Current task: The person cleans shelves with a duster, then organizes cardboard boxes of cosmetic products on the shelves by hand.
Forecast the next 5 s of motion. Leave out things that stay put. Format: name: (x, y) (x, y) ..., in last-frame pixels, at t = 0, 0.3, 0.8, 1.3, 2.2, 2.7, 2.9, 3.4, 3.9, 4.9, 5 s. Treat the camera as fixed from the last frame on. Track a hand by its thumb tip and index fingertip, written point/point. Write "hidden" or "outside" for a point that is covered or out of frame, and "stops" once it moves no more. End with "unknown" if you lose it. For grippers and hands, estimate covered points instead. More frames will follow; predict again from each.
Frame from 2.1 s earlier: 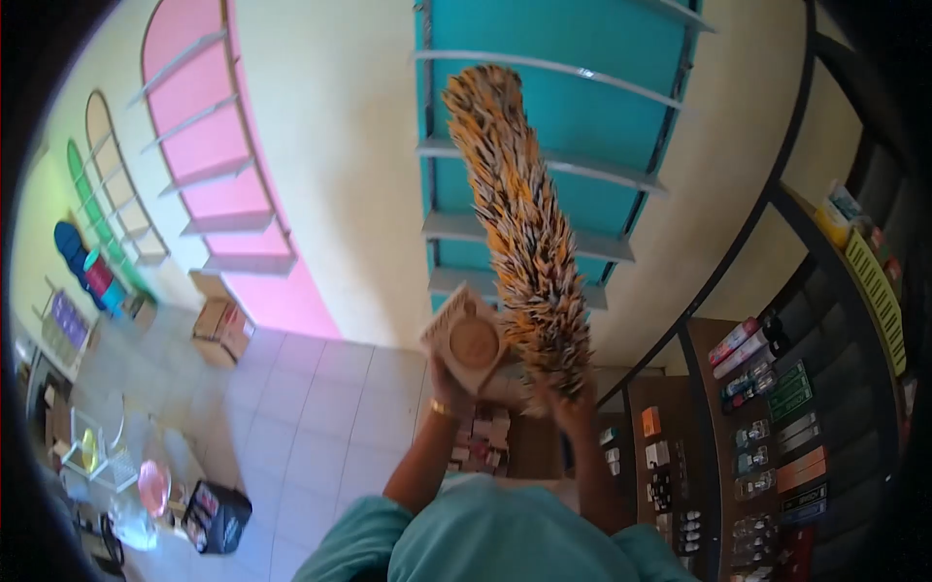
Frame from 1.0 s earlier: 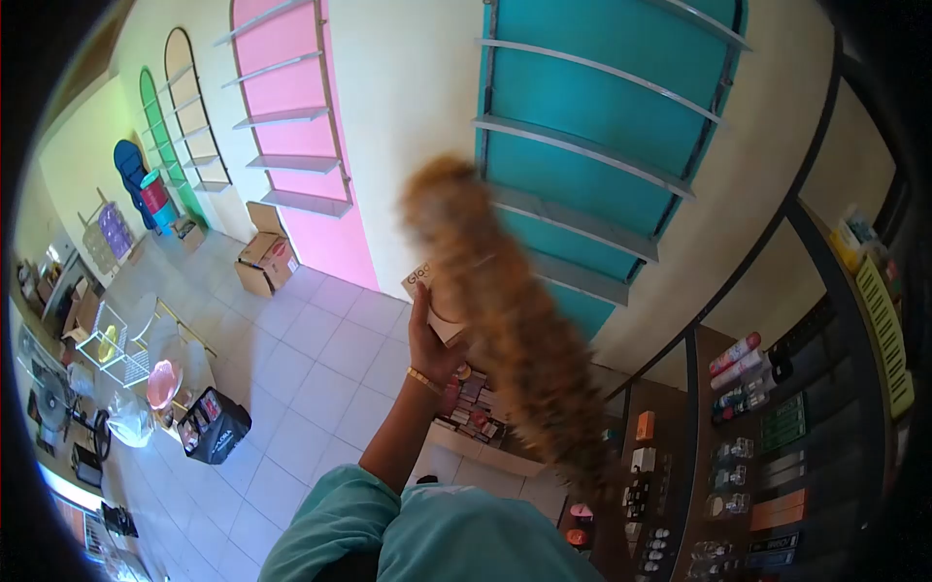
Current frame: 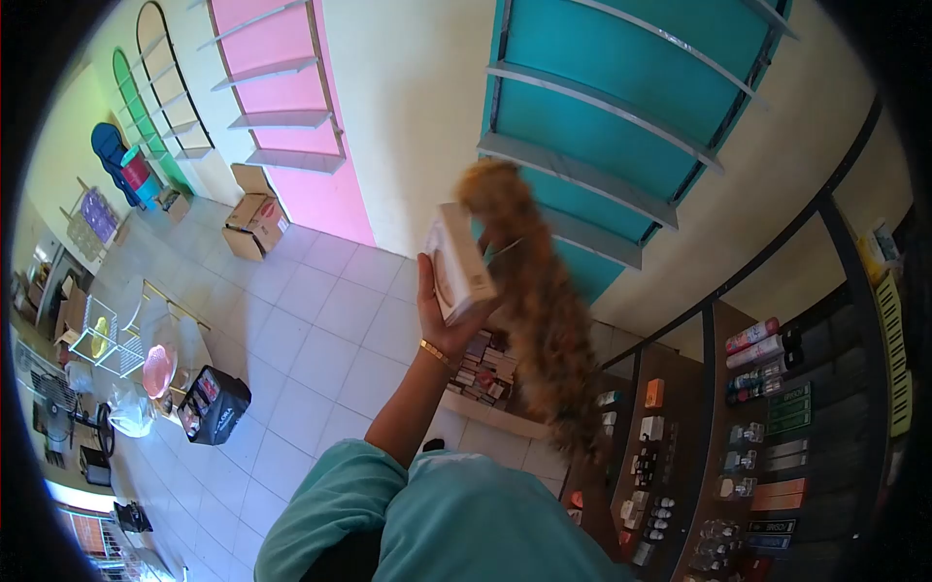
brown feather duster: (539, 306) (481, 340) (482, 317) (543, 310) (567, 342) (502, 358) (488, 345) (440, 291) (446, 263) (494, 266) (494, 265)
white Glad2Glow powder box: (459, 263) (475, 250) (485, 251) (459, 290) (466, 301) (441, 299) (424, 277) (386, 225) (391, 209) (457, 205) (455, 205)
left hand: (420, 257)/(465, 234) (421, 264)/(446, 251) (438, 285)/(467, 278) (434, 281)/(443, 270) (436, 295)/(484, 261) (422, 309)/(452, 290) (403, 279)/(429, 265) (370, 224)/(395, 217) (377, 210)/(400, 205) (446, 204)/(464, 202) (445, 203)/(463, 203)
right hand: (572, 439)/(585, 425) (579, 445)/(582, 432) (558, 435)/(563, 421) (585, 429)/(594, 421) (605, 451)/(614, 438) (586, 449)/(588, 427) (563, 422)/(567, 399) (505, 362)/(510, 345) (503, 322)/(507, 309) (555, 327)/(556, 314) (557, 323)/(556, 313)

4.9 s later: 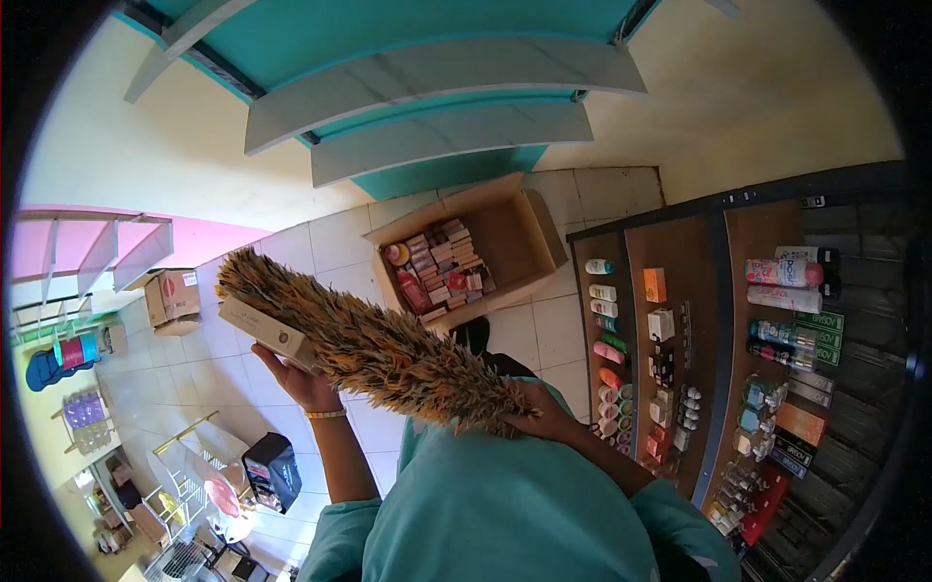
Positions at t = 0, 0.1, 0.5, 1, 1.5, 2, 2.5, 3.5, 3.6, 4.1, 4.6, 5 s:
brown feather duster: (376, 349) (377, 349) (365, 323) (396, 126) (396, 73) (376, 61) stops
white Glad2Glow powder box: (268, 333) (267, 330) (249, 298) (204, 247) hidden hidden hidden hidden hidden hidden hidden hidden
left hand: (256, 352)/(272, 313) (255, 347)/(273, 310) (236, 315)/(257, 279) (175, 276)/(190, 245) unknown
right hand: (498, 418)/(493, 389) (498, 413)/(492, 386) (466, 389)/(461, 363) (536, 112)/(509, 68) (426, 62)/outside unknown

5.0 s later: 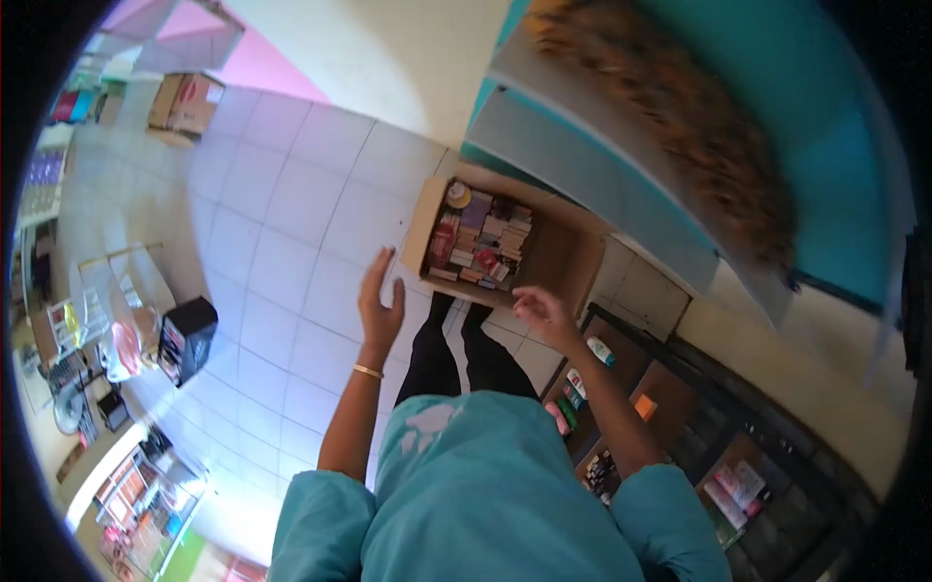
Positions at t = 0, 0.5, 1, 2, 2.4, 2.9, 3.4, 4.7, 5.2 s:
brown feather duster: (687, 116) (687, 116) (687, 116) (687, 116) (660, 189) (478, 320) (666, 266) (627, 191) (426, 404)
white Glad2Glow powder box: hidden (439, 270) (437, 272) (490, 303) (456, 287) (365, 246) (375, 375) (183, 472) (250, 277)
left hand: (396, 279)/(390, 251) (412, 283)/(405, 269) (416, 280)/(413, 269) (407, 288)/(510, 255) unknown
right hand: (520, 311)/(517, 296) (440, 278)/(446, 265) (440, 289)/(446, 271) (789, 269)/(821, 224) (702, 381)/(722, 358) (635, 433)/(639, 419) (701, 460)/(726, 440) (635, 420)/(646, 390) (609, 481)/(626, 458)

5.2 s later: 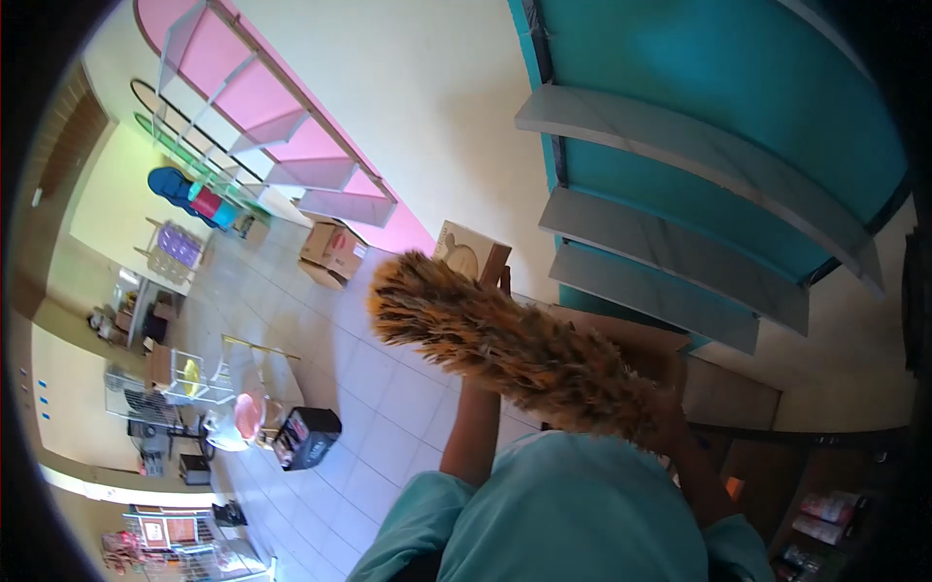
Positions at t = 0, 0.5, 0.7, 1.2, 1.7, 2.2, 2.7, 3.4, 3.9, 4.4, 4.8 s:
brown feather duster: (513, 349) (582, 289) (590, 277) (534, 334) (606, 264) (578, 307) (598, 277) (668, 229) stops
white Glad2Glow powder box: (470, 255) (469, 291) (461, 293) (489, 265) (483, 295) (452, 324) (488, 315) (647, 247) hidden hidden hidden
left hand: (471, 292)/(490, 267) (457, 304)/(483, 283) (445, 308)/(474, 282) (443, 312)/(478, 285) (490, 320)/(488, 309) (472, 333)/(452, 307) (497, 340)/(473, 312) (614, 258)/(614, 219) unknown
right hand: (629, 416)/(628, 386) (653, 381)/(658, 365) (646, 382)/(647, 365) (638, 391)/(635, 379) (670, 361)/(667, 342) (710, 368)/(694, 345) (698, 345)/(689, 312) (709, 300)/(718, 222) unknown

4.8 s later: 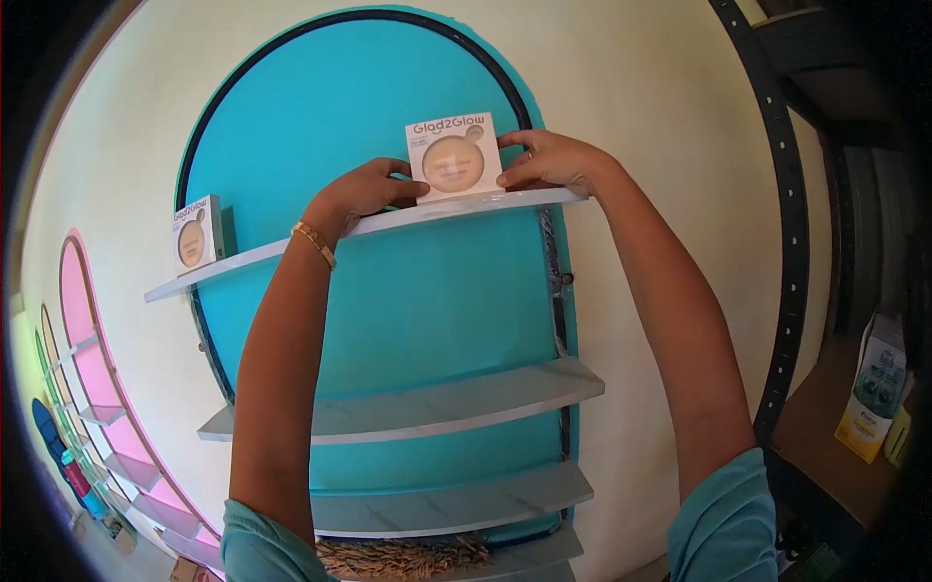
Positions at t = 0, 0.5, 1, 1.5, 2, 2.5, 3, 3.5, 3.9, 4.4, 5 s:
left hand: (434, 189)/(420, 180) (425, 206)/(406, 182) (425, 203)/(402, 182) (426, 205)/(400, 185) (420, 204)/(402, 188) (314, 193)/(275, 146) outside outside outside outside outside
right hand: (500, 182)/(498, 151) (493, 189)/(497, 163) (494, 190)/(493, 174) (496, 194)/(494, 181) (492, 194)/(497, 181) (496, 191)/(503, 172) (563, 97)/(591, 75) (555, 524)/(606, 465) outside outside outside

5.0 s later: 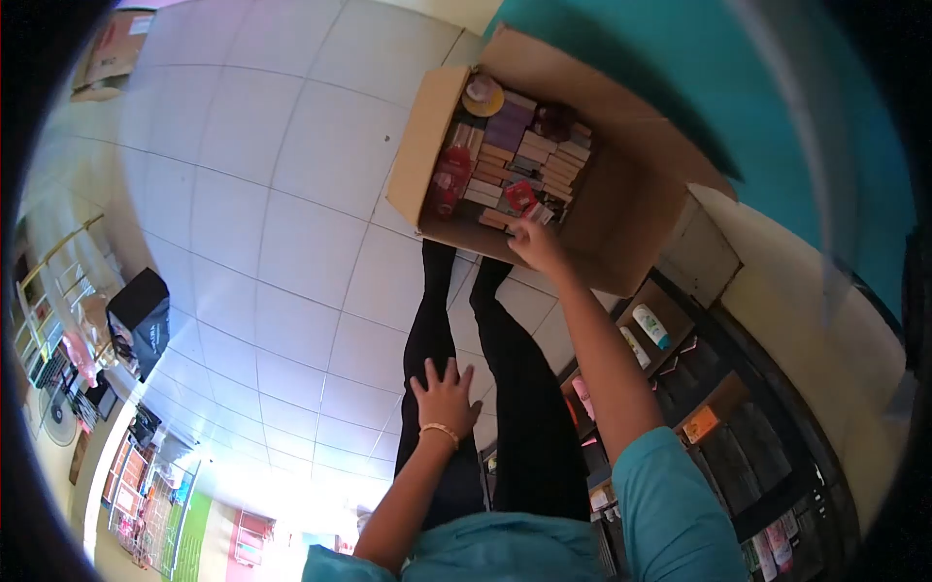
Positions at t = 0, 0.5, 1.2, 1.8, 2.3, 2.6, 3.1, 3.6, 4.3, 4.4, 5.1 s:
red cosmetic package: (451, 178) (452, 180) outside hidden hidden hidden hidden hidden hidden hidden hidden
left hand: (479, 405)/(472, 367) (492, 349)/(492, 325) outside/(589, 528) unknown
right hand: (510, 243)/(511, 229) (442, 187)/(464, 174) outside unknown

